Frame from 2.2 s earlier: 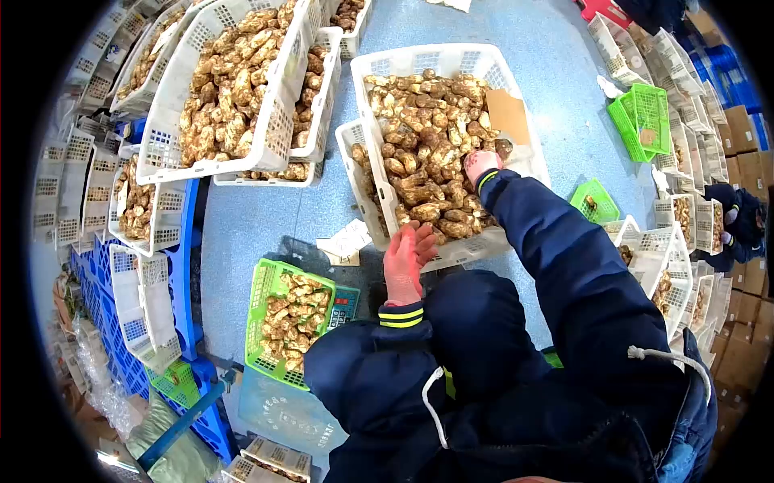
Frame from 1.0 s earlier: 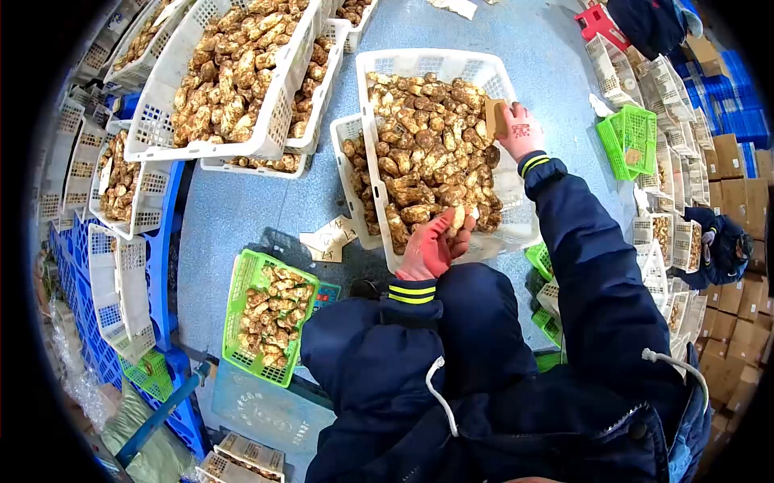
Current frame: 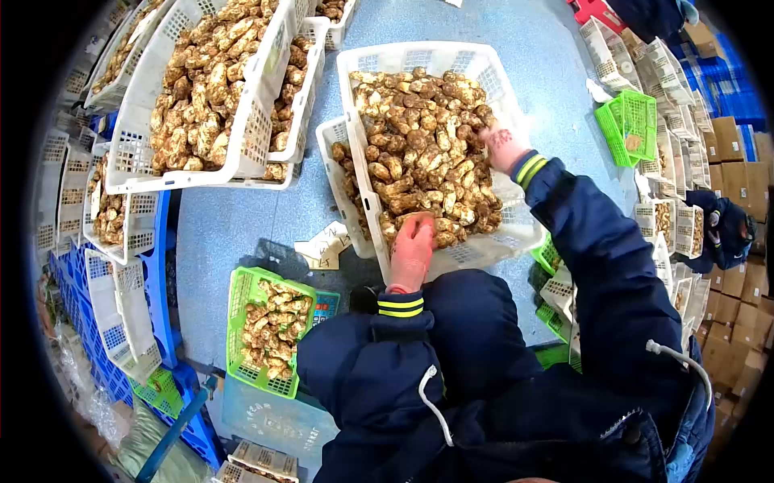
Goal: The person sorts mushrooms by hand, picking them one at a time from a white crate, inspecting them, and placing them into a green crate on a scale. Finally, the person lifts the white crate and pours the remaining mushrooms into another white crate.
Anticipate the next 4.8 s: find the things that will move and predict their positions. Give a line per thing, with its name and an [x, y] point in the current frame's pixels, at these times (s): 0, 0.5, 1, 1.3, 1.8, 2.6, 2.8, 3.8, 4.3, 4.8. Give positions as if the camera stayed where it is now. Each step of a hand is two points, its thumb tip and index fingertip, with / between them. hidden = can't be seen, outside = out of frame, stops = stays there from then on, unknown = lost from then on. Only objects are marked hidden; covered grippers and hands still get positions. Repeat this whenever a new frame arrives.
brown mushroom: hidden hidden hidden [457, 191] [458, 242] [356, 253] [247, 345] hidden hidden hidden
left hand: [428, 220]/[433, 213] [414, 210]/[421, 206] [418, 213]/[425, 204] [448, 216]/[447, 204] [468, 245]/[457, 240] [355, 238]/[353, 215] [255, 335]/[244, 311] [401, 212]/[410, 204] stops
right hand: [492, 152]/[483, 140] [484, 163]/[482, 152] [486, 123]/[478, 106] [476, 185]/[450, 163] [472, 126]/[473, 104] [471, 132]/[469, 117] [479, 137]/[473, 123] [464, 162]/[461, 142] [479, 172]/[469, 159] [436, 157]/[432, 136]

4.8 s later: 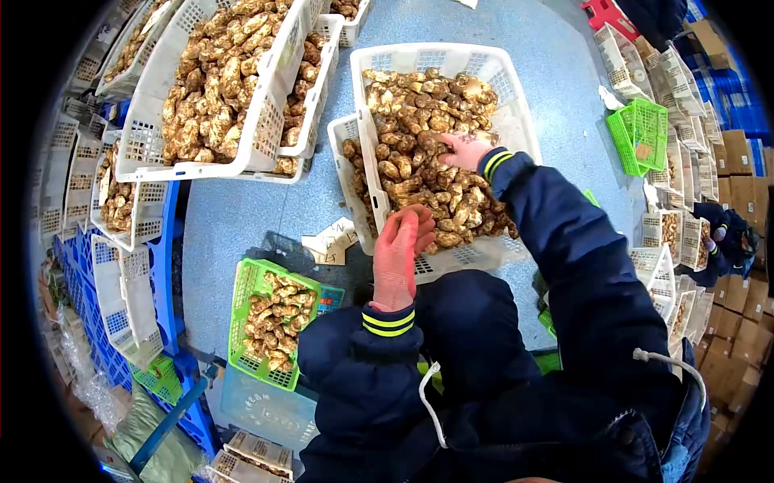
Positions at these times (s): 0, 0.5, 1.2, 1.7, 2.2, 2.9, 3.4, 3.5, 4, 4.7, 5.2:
thick brown mushroom: hidden hidden hidden hidden hidden [430, 142] [411, 203] [416, 205] [413, 214] [385, 234] [350, 230]
left hand: [409, 212]/[419, 205] [411, 213]/[419, 207] [402, 216]/[411, 209] [406, 213]/[416, 206] [404, 215]/[415, 209] [412, 210]/[416, 198] [425, 211]/[421, 197] [428, 211]/[424, 199] [426, 226]/[422, 214] [348, 223]/[376, 209] [306, 245]/[334, 211]
right hand: [446, 158]/[442, 137] [414, 148]/[433, 130] [436, 139]/[444, 110] [433, 131]/[430, 112] [434, 128]/[440, 126] [458, 146]/[445, 177] [473, 151]/[463, 159] [480, 139]/[470, 146] [418, 132]/[419, 118] [407, 155]/[403, 138] [391, 179]/[380, 154]

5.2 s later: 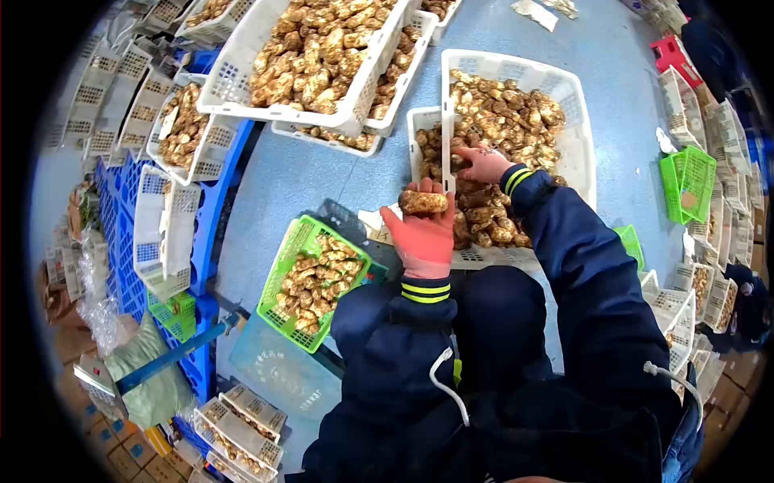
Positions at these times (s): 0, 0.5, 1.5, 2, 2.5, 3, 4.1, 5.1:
round-capped brown mushroom: hidden hidden [469, 131] [475, 190] [493, 228] hidden hidden hidden
white-stemmed mushroom: hidden hidden hidden hidden hidden hidden [484, 109] [405, 210]
left hand: [380, 206]/[412, 182] [408, 202]/[412, 187] [485, 223]/[482, 210] [475, 205]/[477, 196] [494, 229]/[482, 220] [474, 217]/[475, 210] [451, 207]/[454, 198] [384, 207]/[408, 188]
right hand: [462, 170]/[454, 147] [496, 197]/[479, 188] [470, 137]/[466, 124] [494, 180]/[474, 171] [476, 164]/[467, 149] [479, 113]/[480, 112] [495, 107]/[493, 111] [483, 200]/[466, 186]

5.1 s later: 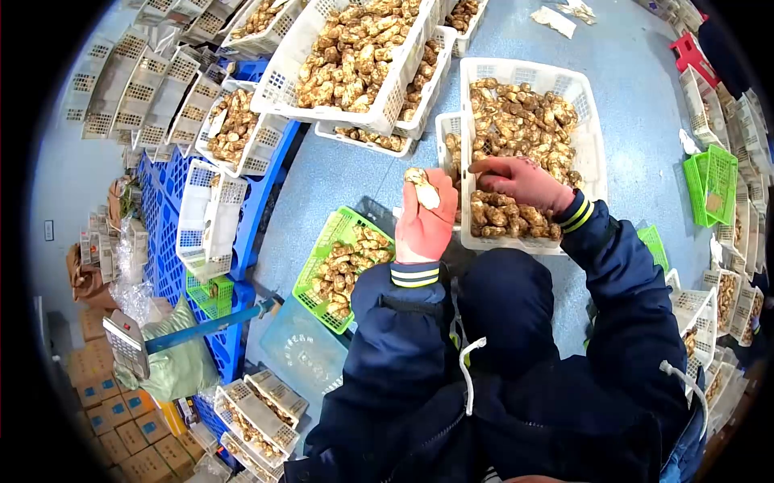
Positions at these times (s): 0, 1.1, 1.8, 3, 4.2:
white-stemmed mushroom: [422, 187] [480, 205] hidden hidden hidden
brown mushroom: hidden hidden [559, 119] [474, 199] [326, 278]
left hand: [404, 185]/[424, 170] [486, 213]/[484, 196] [487, 205]/[490, 199] [463, 189]/[475, 185] [305, 277]/[313, 266]
right hand: [487, 179]/[474, 169] [565, 103]/[568, 95] [547, 128]/[548, 121] [537, 143]/[531, 145] [545, 116]/[550, 103]

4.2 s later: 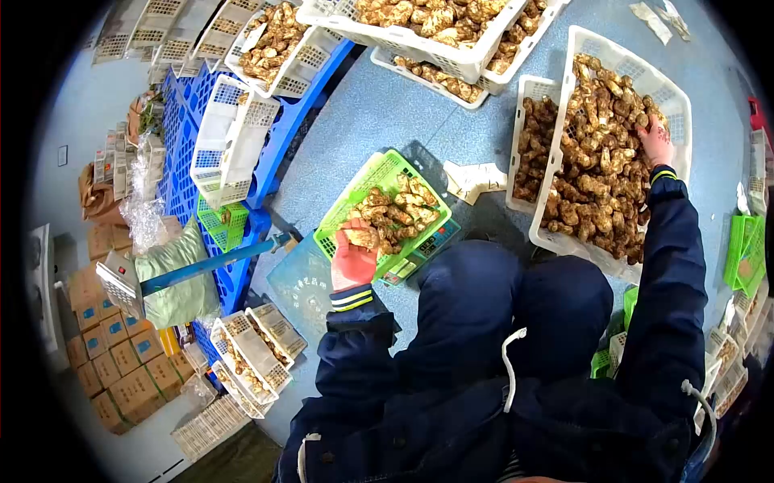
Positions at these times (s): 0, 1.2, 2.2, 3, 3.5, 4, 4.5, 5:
white plastic crate of mushrooms: [611, 151] [611, 151] [615, 162] [614, 167] [614, 158] stops
mottled mushroom: hidden hidden hidden hidden [653, 159] [606, 172] [539, 213] [566, 187]
pale-stemmed mushroom: hidden hidden hidden hidden [389, 206] [424, 198] [437, 247] [354, 253]
left hand: [335, 231]/[346, 219] [379, 288]/[392, 285] [395, 221]/[390, 218] [405, 201]/[398, 183] [396, 209]/[391, 202] [425, 217]/[423, 198] [414, 244]/[434, 203] [367, 253]/[350, 239]
right hand: [640, 122]/[648, 110] [624, 179]/[620, 169] [672, 125]/[674, 116] [652, 119]/[656, 107] [667, 168]/[656, 136] [606, 204]/[618, 146] [544, 234]/[545, 182] [569, 178]/[557, 157]

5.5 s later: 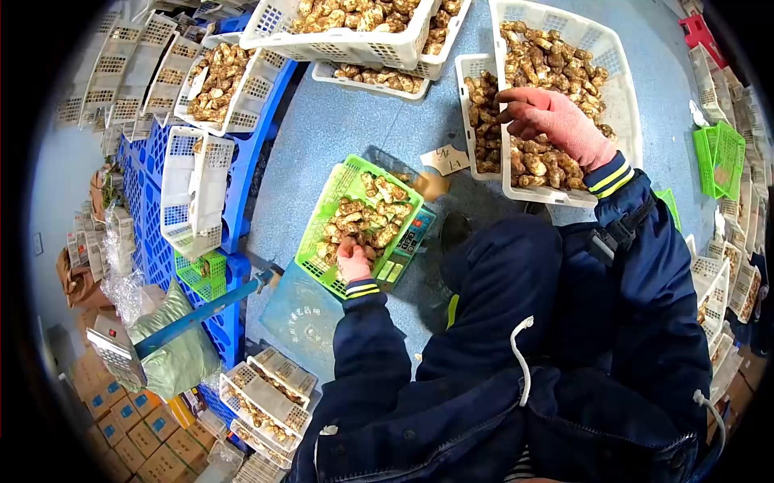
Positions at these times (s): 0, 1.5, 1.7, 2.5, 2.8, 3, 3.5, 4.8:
mottled mushroom: [513, 117] [573, 92] hidden hidden hidden hidden hidden hidden
small brown mushroom: hidden [394, 182] [426, 181] hidden hidden hidden hidden hidden
long brown mushroom: hidden hidden hidden hidden [580, 115] [581, 111] [539, 144] [528, 114]
left hand: [358, 241]/[350, 231] [419, 169]/[402, 175] [447, 185]/[443, 174] [550, 121]/[551, 116] [530, 122]/[535, 120] [530, 121]/[536, 121] [541, 121]/[546, 123] [536, 112]/[534, 122]
right hand: [521, 106]/[500, 98] [590, 88]/[572, 86] [620, 67]/[613, 58] [593, 110]/[585, 102] [593, 105]/[584, 94] [594, 105]/[585, 93] [588, 68]/[580, 59] [575, 55]/[574, 42]

